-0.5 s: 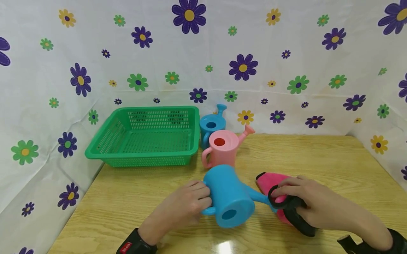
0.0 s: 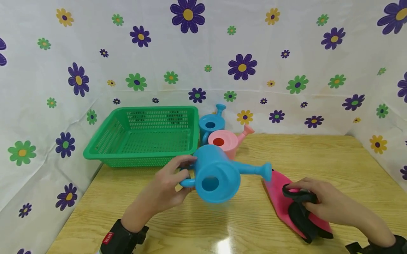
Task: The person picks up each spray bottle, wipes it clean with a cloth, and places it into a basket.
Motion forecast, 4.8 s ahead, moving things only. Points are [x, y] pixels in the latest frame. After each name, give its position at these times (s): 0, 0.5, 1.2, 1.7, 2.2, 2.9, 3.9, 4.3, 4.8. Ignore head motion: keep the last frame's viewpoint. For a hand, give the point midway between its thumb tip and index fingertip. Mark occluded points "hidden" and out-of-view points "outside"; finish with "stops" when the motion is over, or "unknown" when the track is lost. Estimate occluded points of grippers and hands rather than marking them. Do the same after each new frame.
blue watering can: [216, 174] [161, 128] [131, 130] [126, 134] stops
pink watering can: [225, 145] [225, 145] [225, 145] [225, 145] [225, 145] [225, 145] [216, 158] [206, 175] [208, 177]
left hand: [187, 182] [150, 147] [127, 144] [122, 143] [121, 132] [127, 132] [201, 179] [178, 180] [187, 171]

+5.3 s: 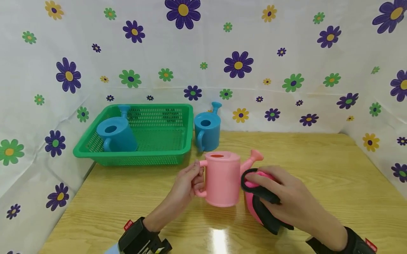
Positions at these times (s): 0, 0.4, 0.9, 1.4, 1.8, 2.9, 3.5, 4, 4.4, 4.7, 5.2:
pink watering can: [223, 179] [229, 183] [230, 183] [231, 181] [231, 182] [225, 169] [223, 169] [224, 169] [226, 173] [227, 180] [228, 183]
pink and black cloth: [262, 199] [251, 191] [250, 190] [247, 192] [245, 194] [244, 199] [243, 199] [243, 199] [244, 196] [245, 194] [250, 193]
left hand: [194, 165] [202, 167] [204, 167] [205, 167] [206, 168] [193, 160] [191, 159] [191, 159] [196, 163] [199, 168] [200, 170]
right hand: [243, 183] [230, 175] [229, 174] [227, 176] [227, 180] [222, 200] [222, 204] [222, 202] [221, 194] [224, 185] [230, 178]

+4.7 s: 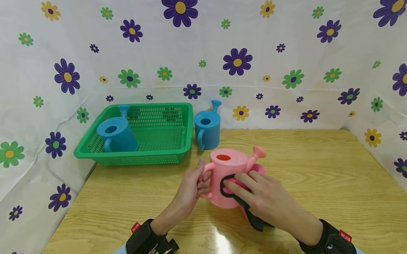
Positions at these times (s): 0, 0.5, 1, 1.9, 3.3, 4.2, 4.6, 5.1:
pink watering can: [228, 179] [228, 181] [227, 180] [224, 177] [214, 168] [222, 183] [224, 187] [224, 187]
pink and black cloth: [245, 193] [250, 191] [253, 188] [245, 192] [243, 196] [250, 192] [253, 189] [253, 189]
right hand: [224, 183] [230, 176] [238, 178] [225, 191] [224, 198] [232, 184] [234, 178] [235, 178]

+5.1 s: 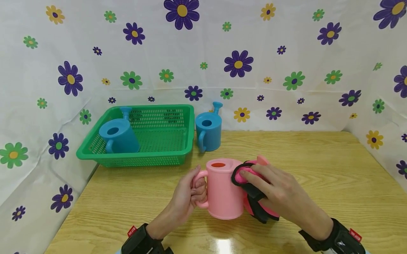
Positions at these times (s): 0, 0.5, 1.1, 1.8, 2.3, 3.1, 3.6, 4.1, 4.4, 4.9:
pink watering can: [225, 188] [222, 185] [225, 187] [220, 177] [215, 172] [217, 173] [225, 185] [227, 188] [226, 188] [223, 183]
pink and black cloth: [254, 190] [245, 184] [250, 180] [242, 186] [243, 187] [243, 187] [250, 184] [254, 183] [255, 183] [251, 186]
left hand: [193, 173] [191, 172] [193, 173] [187, 167] [181, 163] [184, 167] [193, 174] [195, 177] [195, 176] [190, 173]
right hand: [236, 179] [227, 190] [234, 179] [229, 194] [227, 201] [229, 194] [234, 185] [240, 180] [240, 180] [235, 187]

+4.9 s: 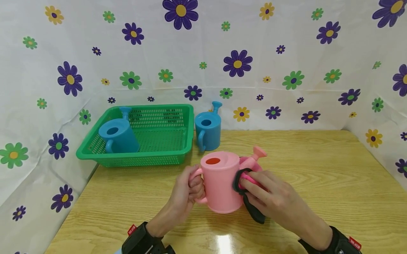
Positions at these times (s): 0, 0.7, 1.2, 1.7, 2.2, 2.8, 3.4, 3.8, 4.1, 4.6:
pink watering can: [223, 182] [212, 170] [220, 177] [224, 182] [224, 183] [223, 184] [225, 184] [224, 183] [223, 182] [221, 178]
pink and black cloth: [250, 186] [246, 188] [251, 189] [257, 186] [262, 180] [264, 179] [262, 182] [259, 184] stops
left hand: [189, 173] [179, 167] [190, 174] [194, 181] [193, 181] [192, 179] [191, 178] [190, 176] [189, 176] [185, 174]
right hand: [234, 186] [229, 193] [234, 185] [240, 176] [250, 167] [252, 166] [248, 171] [243, 177] stops

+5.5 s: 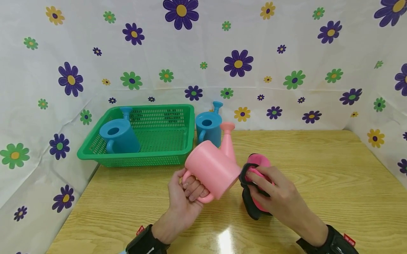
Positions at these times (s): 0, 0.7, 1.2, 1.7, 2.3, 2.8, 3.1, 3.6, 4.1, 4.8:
pink and black cloth: [256, 186] [243, 190] [241, 193] [242, 189] [250, 181] [253, 180] [252, 181] [249, 183] [243, 186] [243, 187]
right hand: [239, 178] [223, 197] [219, 203] [225, 194] [236, 179] [240, 176] [239, 177] [232, 183] [222, 196] [219, 200]

